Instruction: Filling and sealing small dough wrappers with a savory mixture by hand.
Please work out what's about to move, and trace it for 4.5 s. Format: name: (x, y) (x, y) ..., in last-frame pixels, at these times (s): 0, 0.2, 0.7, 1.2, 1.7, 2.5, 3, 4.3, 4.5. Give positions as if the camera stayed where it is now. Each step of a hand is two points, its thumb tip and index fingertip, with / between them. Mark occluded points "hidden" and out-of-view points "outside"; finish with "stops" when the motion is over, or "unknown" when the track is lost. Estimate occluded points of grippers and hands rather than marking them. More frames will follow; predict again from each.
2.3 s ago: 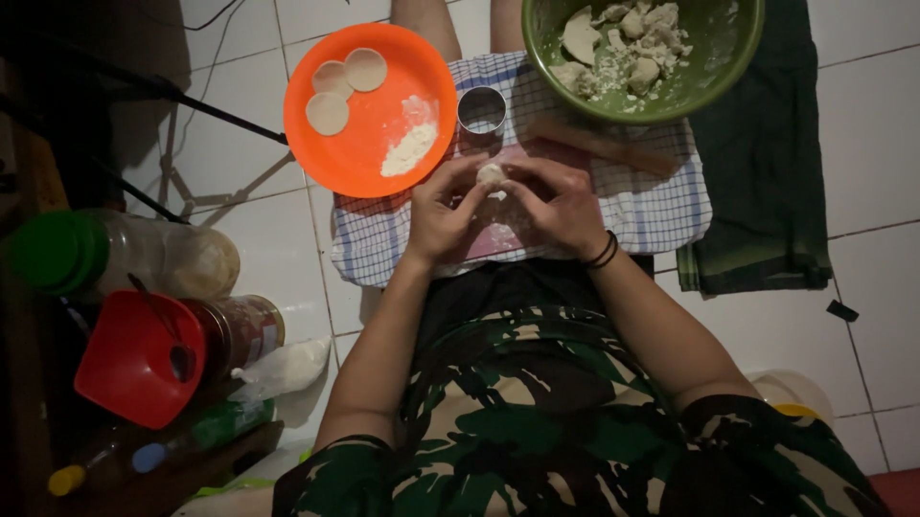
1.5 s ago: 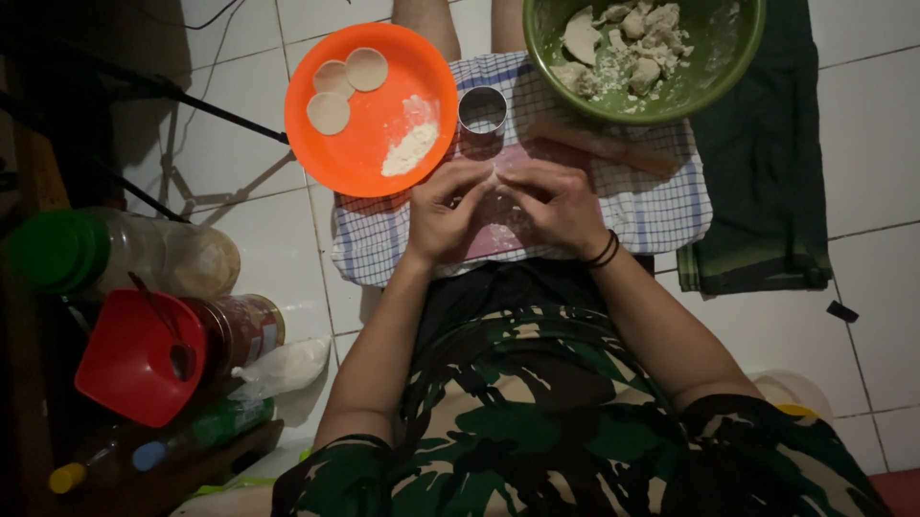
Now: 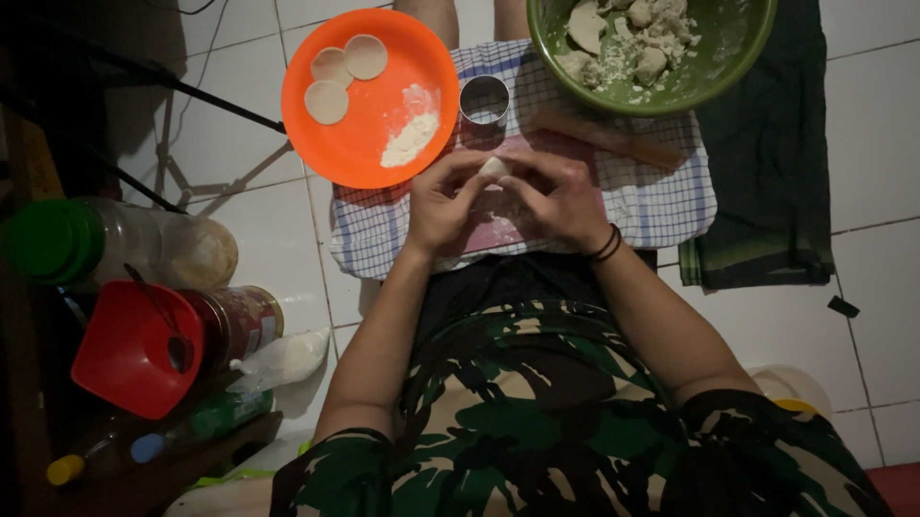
left hand: (493, 171)/(490, 153) (491, 169)/(488, 155) (496, 176)/(487, 145) (501, 182)/(498, 163) (499, 184)/(489, 152) (502, 183)/(497, 155) (504, 184)/(498, 172) stops
right hand: (498, 182)/(502, 158) (499, 185)/(502, 163) (507, 172)/(509, 157) (505, 187)/(505, 163) (500, 195)/(496, 167) (522, 194)/(503, 168) (514, 194)/(497, 174) (506, 189)/(506, 167) (516, 189)/(509, 175)

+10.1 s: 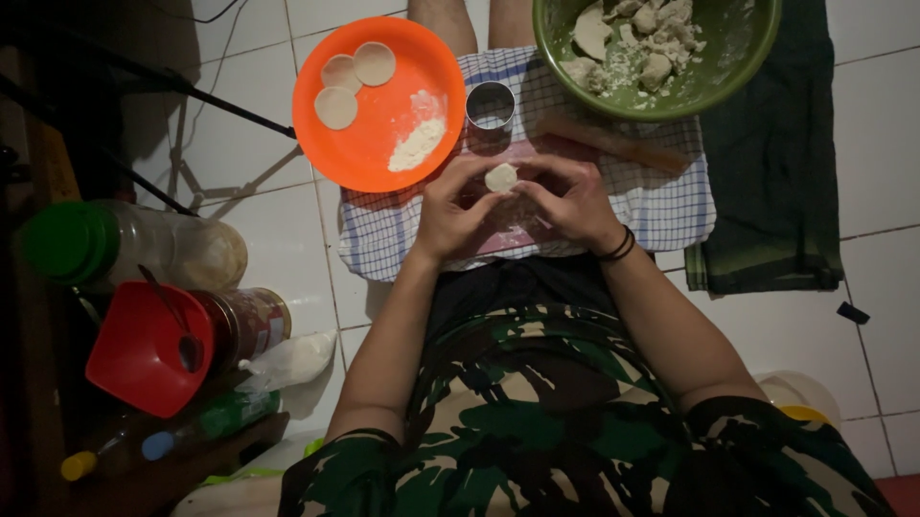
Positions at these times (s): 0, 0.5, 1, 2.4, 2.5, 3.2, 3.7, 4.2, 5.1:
left hand: (511, 194)/(500, 158) (512, 194)/(502, 158) (514, 201)/(506, 153) (513, 196)/(502, 159) (512, 196)/(502, 158) (514, 197)/(503, 158) (520, 201)/(510, 155) (512, 206)/(514, 169) (511, 203)/(517, 173)
right hand: (514, 190)/(518, 167) (514, 185)/(517, 173) (518, 180)/(521, 167) (513, 187)/(515, 173) (512, 185)/(513, 169) (506, 191)/(512, 160) (502, 191)/(508, 152) (503, 195)/(507, 149) (501, 196)/(503, 140)

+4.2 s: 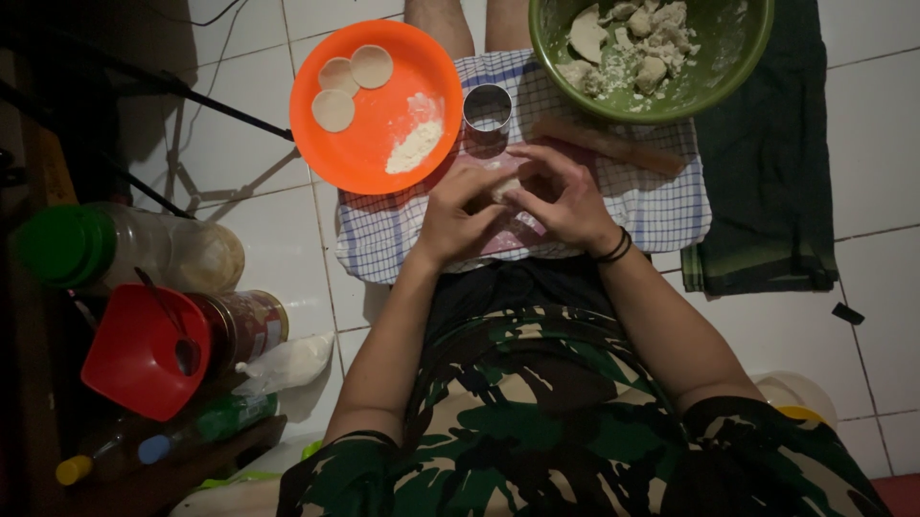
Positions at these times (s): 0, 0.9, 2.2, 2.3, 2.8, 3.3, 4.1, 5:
left hand: (511, 208)/(514, 171) (510, 205)/(516, 175) (499, 193)/(495, 177) (499, 191)/(494, 180) (504, 195)/(499, 186) (506, 196)/(502, 181) stops
right hand: (502, 197)/(507, 151) (500, 198)/(502, 142) (511, 199)/(509, 182) (509, 198)/(508, 184) (507, 198)/(505, 185) (516, 197)/(513, 182) stops

